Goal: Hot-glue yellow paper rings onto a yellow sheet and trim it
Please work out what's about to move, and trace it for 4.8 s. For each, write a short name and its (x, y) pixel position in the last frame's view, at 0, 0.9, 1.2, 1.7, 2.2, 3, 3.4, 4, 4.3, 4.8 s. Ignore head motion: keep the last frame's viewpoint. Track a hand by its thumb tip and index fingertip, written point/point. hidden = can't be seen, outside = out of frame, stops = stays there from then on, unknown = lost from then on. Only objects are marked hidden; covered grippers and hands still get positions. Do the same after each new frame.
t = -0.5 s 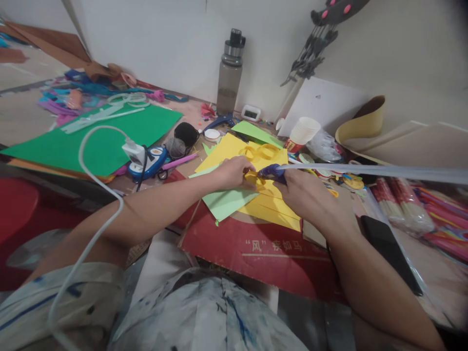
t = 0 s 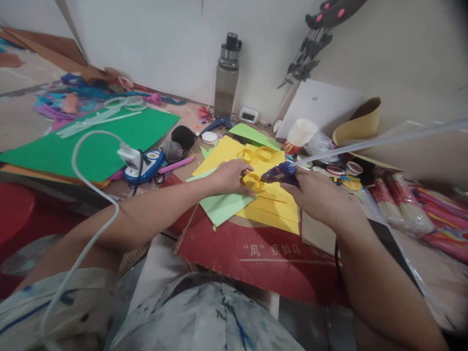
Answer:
blue hot glue gun: (282, 174) (268, 171) (268, 174) (268, 175) (272, 175) (290, 174) (283, 177) (274, 180) stops
left hand: (254, 196)/(252, 174) (254, 195)/(248, 180) (252, 194)/(246, 183) (252, 194)/(245, 182) (253, 194)/(247, 179) stops
right hand: (283, 182)/(287, 183) (270, 179)/(272, 180) (267, 181)/(270, 179) (269, 183)/(272, 184) (273, 182)/(277, 184) (289, 183)/(290, 192) unknown

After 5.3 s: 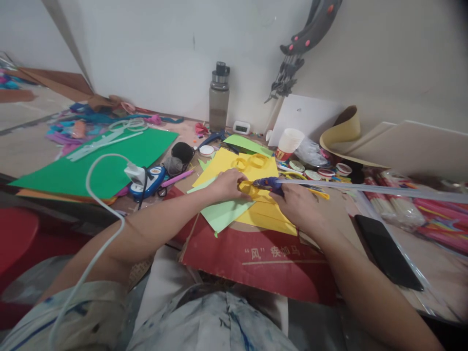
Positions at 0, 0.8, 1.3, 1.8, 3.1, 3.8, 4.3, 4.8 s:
blue hot glue gun: (271, 185) (266, 183) (261, 175) (281, 181) (325, 206) (325, 211) stops
yellow paper ring: (241, 164) (241, 164) (241, 164) (241, 164) (241, 164) (237, 167) (252, 173) (250, 182)
left hand: (252, 200)/(246, 185) (252, 199)/(246, 184) (251, 200)/(243, 187) (252, 200)/(246, 183) (237, 177)/(240, 172) (237, 174)/(237, 169) (246, 180)/(246, 183) (246, 193)/(252, 177)
right hand: (271, 191)/(274, 192) (272, 192)/(271, 191) (263, 183)/(265, 184) (277, 189)/(278, 193) (315, 207)/(316, 214) (269, 191)/(268, 193) (256, 180)/(260, 161) (250, 190)/(251, 179)

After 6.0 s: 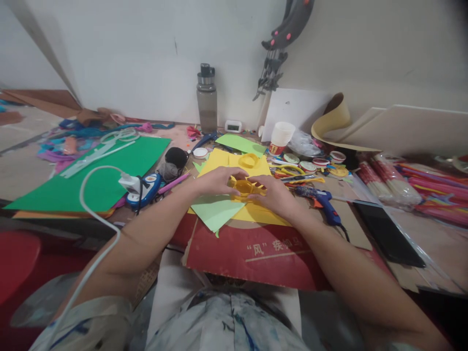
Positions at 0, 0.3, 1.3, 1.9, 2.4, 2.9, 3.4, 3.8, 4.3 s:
blue hot glue gun: (322, 200) (322, 200) (322, 200) (322, 200) (321, 200) (327, 196) (307, 173) (288, 173) (283, 178)
yellow paper sheet: (253, 171) (253, 171) (253, 171) (253, 171) (251, 176) (243, 173) stops
left hand: (238, 194)/(249, 179) (238, 194)/(248, 179) (237, 196)/(247, 180) (233, 176)/(231, 164) (249, 204)/(255, 191) (250, 204)/(255, 188) stops
right hand: (249, 194)/(246, 182) (256, 192)/(252, 184) (255, 192)/(252, 193) (263, 182)/(261, 183) (318, 205)/(325, 199) (323, 208)/(334, 204) (299, 183)/(300, 178) (286, 181)/(289, 181) (282, 187)/(283, 184)

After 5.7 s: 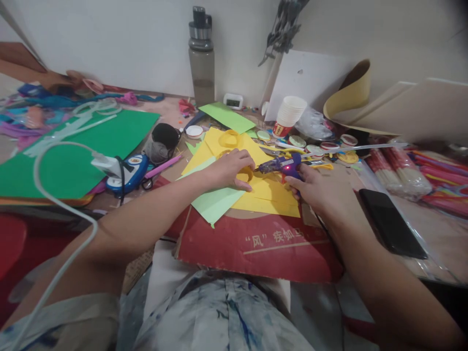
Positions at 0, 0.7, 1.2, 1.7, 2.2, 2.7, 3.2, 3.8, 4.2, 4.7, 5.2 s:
right hand: (284, 178)/(287, 175) (282, 179)/(287, 176) (280, 177)/(283, 173) (281, 179)/(286, 174) (275, 176)/(283, 172) (283, 181)/(290, 176) (277, 176)/(284, 173) (280, 178)/(287, 174) (285, 179)/(295, 176) stops

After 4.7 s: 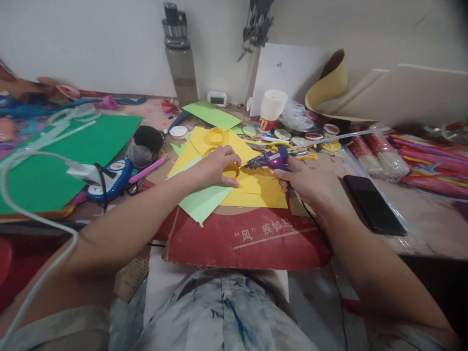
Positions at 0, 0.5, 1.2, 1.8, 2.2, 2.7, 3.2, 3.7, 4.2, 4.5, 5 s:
blue hot glue gun: (273, 160) (270, 160) (270, 160) (275, 154) (286, 149) (289, 150) (289, 150) (306, 136) stops
right hand: (267, 172)/(274, 166) (270, 172)/(275, 167) (269, 173)/(275, 167) (272, 165)/(278, 161) (277, 157)/(285, 157) (279, 157)/(288, 156) (281, 158)/(290, 157) (299, 149)/(309, 152) (304, 145)/(308, 147) (301, 147)/(305, 148) (300, 149)/(306, 150)

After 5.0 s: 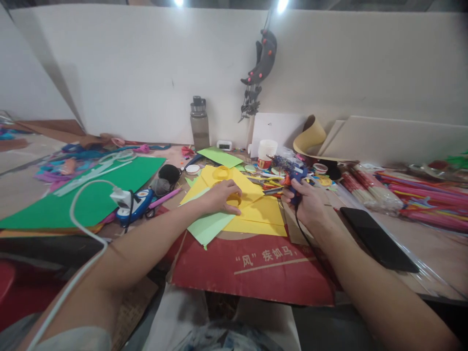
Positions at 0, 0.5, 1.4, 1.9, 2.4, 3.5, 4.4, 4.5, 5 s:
blue hot glue gun: (294, 171) (289, 174) (290, 175) (288, 178) stops
right hand: (288, 181)/(296, 182) (284, 182)/(290, 183) (284, 183)/(292, 184) (282, 184)/(291, 186) stops

